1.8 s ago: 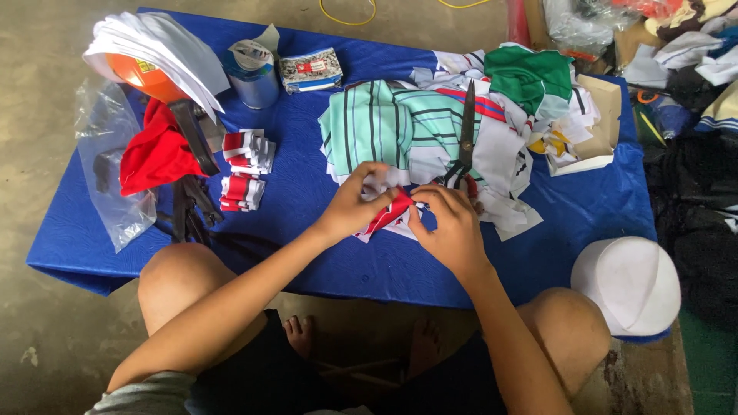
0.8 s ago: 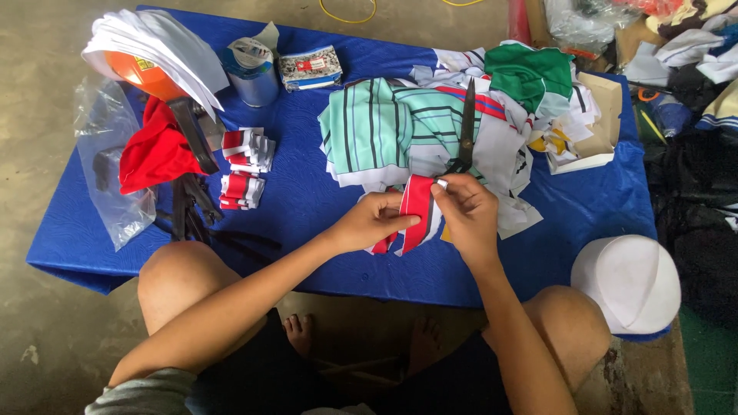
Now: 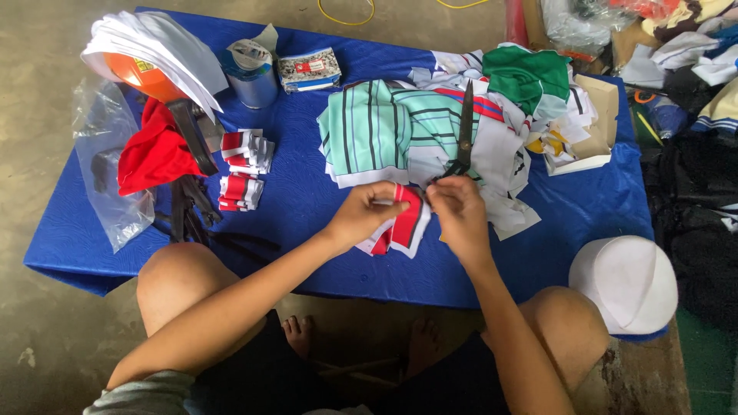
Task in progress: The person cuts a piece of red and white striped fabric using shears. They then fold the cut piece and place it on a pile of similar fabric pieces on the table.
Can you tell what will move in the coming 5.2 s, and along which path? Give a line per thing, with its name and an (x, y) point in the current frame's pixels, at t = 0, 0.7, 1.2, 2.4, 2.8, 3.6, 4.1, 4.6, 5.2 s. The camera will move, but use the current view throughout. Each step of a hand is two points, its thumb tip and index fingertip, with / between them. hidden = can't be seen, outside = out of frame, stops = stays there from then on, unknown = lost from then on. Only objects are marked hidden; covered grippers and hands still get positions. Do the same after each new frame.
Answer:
narrow red and white striped fabric piece: (408, 216) (403, 203) (406, 208) (417, 200) (410, 199) (404, 201) (405, 196) (408, 193) (404, 200)
left hand: (410, 204)/(414, 192) (404, 193)/(400, 185) (402, 179)/(405, 170) (410, 224)/(414, 213) (412, 215)/(410, 212) (402, 200)/(407, 199) (410, 202)/(416, 197) (402, 200)/(409, 193) (394, 200)/(415, 186)
right hand: (429, 188)/(438, 184) (407, 205)/(412, 191) (416, 200)/(419, 192) (431, 189)/(436, 175) (423, 195)/(426, 176) (420, 200)/(422, 192) (427, 186)/(431, 178) (417, 196)/(423, 188) (413, 200)/(418, 194)

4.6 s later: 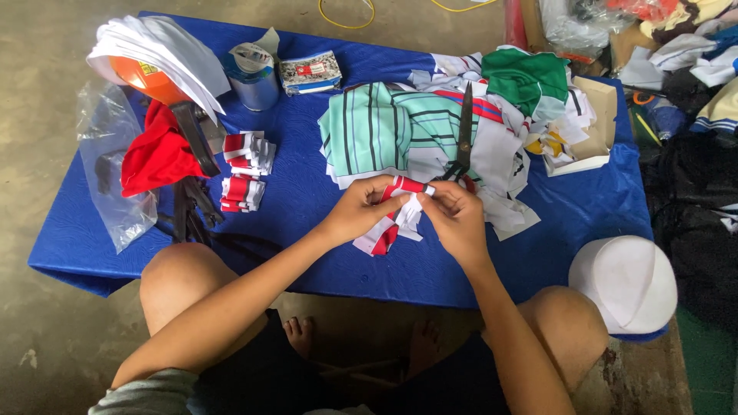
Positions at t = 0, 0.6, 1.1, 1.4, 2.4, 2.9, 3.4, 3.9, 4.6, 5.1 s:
narrow red and white striped fabric piece: (408, 194) (403, 200) (405, 199) (402, 205) (402, 199) (404, 206) (400, 206) stops
right hand: (416, 196)/(422, 189) (412, 201)/(417, 194) (415, 201)/(413, 198) (411, 203)/(413, 188) (407, 197)/(409, 194) (423, 195)/(414, 188) (414, 202)/(410, 193) (422, 196)/(419, 181) (411, 204)/(414, 188) (412, 201)/(407, 197)

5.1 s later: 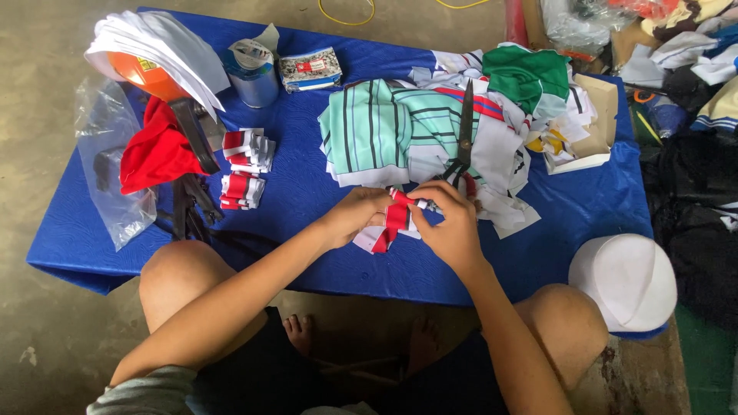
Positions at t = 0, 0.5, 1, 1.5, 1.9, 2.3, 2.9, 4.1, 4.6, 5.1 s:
narrow red and white striped fabric piece: (400, 209) (398, 211) (401, 195) (306, 180) (249, 182) (247, 181) (236, 187) stops
wide red and white striped fabric strip: (379, 240) (379, 240) (379, 240) (379, 240) (379, 240) (379, 240) (374, 210) (375, 197) (438, 194) (437, 184)
left hand: (402, 200)/(408, 199) (399, 198)/(401, 191) (393, 200)/(395, 177) (383, 245)/(380, 232) (368, 261)/(358, 245) (369, 257)/(358, 241) (377, 224)/(380, 219) (328, 146)/(329, 143) (344, 204)/(349, 202) (335, 180)/(331, 182)
right hand: (413, 200)/(408, 195) (412, 213)/(406, 207) (406, 201)/(411, 196) (316, 178)/(321, 169) (250, 187)/(258, 183) (251, 186)/(266, 180) (395, 225)/(399, 194) (412, 223)/(428, 233) (542, 164)/(545, 169) (571, 164)/(578, 181)

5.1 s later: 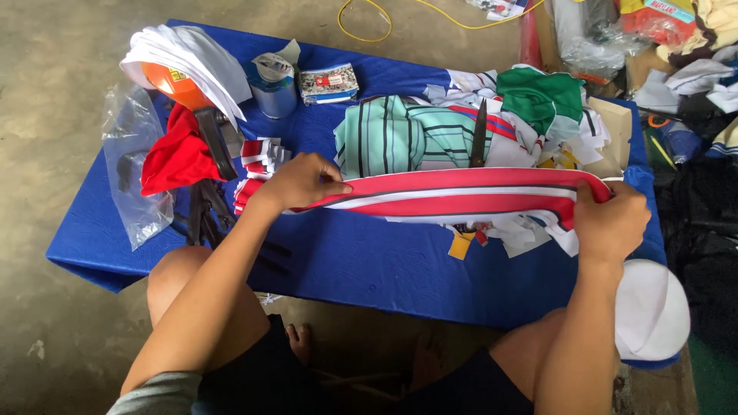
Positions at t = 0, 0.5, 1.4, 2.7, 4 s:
wide red and white striped fabric strip: (450, 197) (410, 231) (357, 220) (372, 229) (379, 198)
left hand: (349, 189)/(345, 192) (368, 200)/(367, 206) (414, 258)/(420, 207) (367, 214)/(384, 202) (363, 187)/(343, 177)
right hand: (584, 184)/(590, 202) (464, 237)/(463, 239) (425, 198)/(425, 197) (435, 223)/(425, 223) (398, 242)/(415, 219)

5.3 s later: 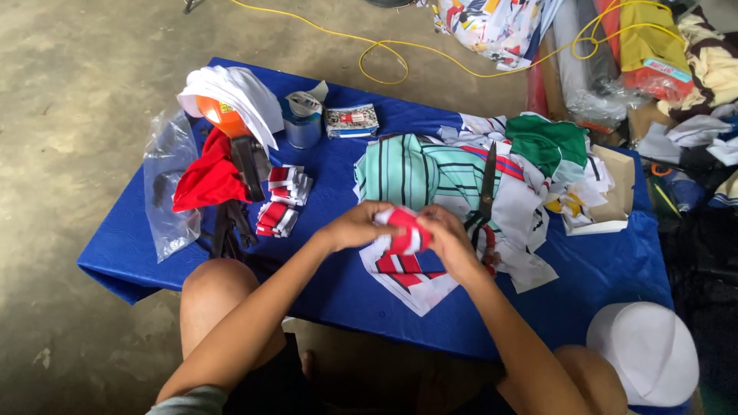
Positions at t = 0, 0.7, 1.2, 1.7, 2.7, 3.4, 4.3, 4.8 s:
wide red and white striped fabric strip: (402, 248) (412, 203) (412, 210) (416, 218) (411, 202) (408, 209) stops
left hand: (405, 232)/(409, 227) (408, 119)/(381, 61) (420, 240)/(416, 204) (421, 184)/(425, 166) (397, 267)/(402, 243) (397, 271)/(397, 246) (401, 273)/(390, 247) (390, 270)/(377, 251)
right hand: (417, 220)/(418, 215) (468, 122)/(478, 123) (426, 297)/(419, 280) (423, 315)/(416, 280) (407, 289)/(399, 279) (454, 242)/(474, 236) (469, 229)/(475, 242) (494, 224)/(470, 248)

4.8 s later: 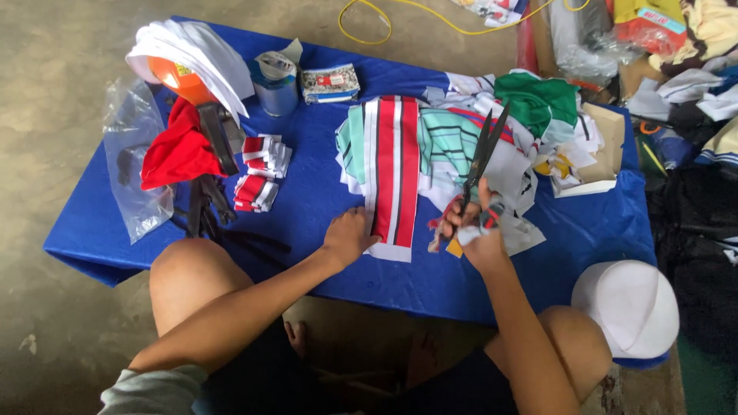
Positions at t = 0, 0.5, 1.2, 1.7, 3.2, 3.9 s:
wide red and white striped fabric strip: (393, 176) (391, 164) (390, 157) stops
large black shears with cloth-wrapped handles: (476, 171) (399, 307) (405, 276) (404, 279) (401, 284) (402, 286)
left hand: (377, 241)/(363, 223) (381, 195)/(371, 198) (394, 203)/(380, 181) (395, 207)/(385, 175) (400, 217)/(393, 191) (399, 216)/(396, 188)
right hand: (482, 189)/(457, 215) (429, 390)/(404, 395) (429, 334)/(404, 354) (420, 336)/(403, 354) (413, 344)/(401, 359) (410, 338)/(403, 362)

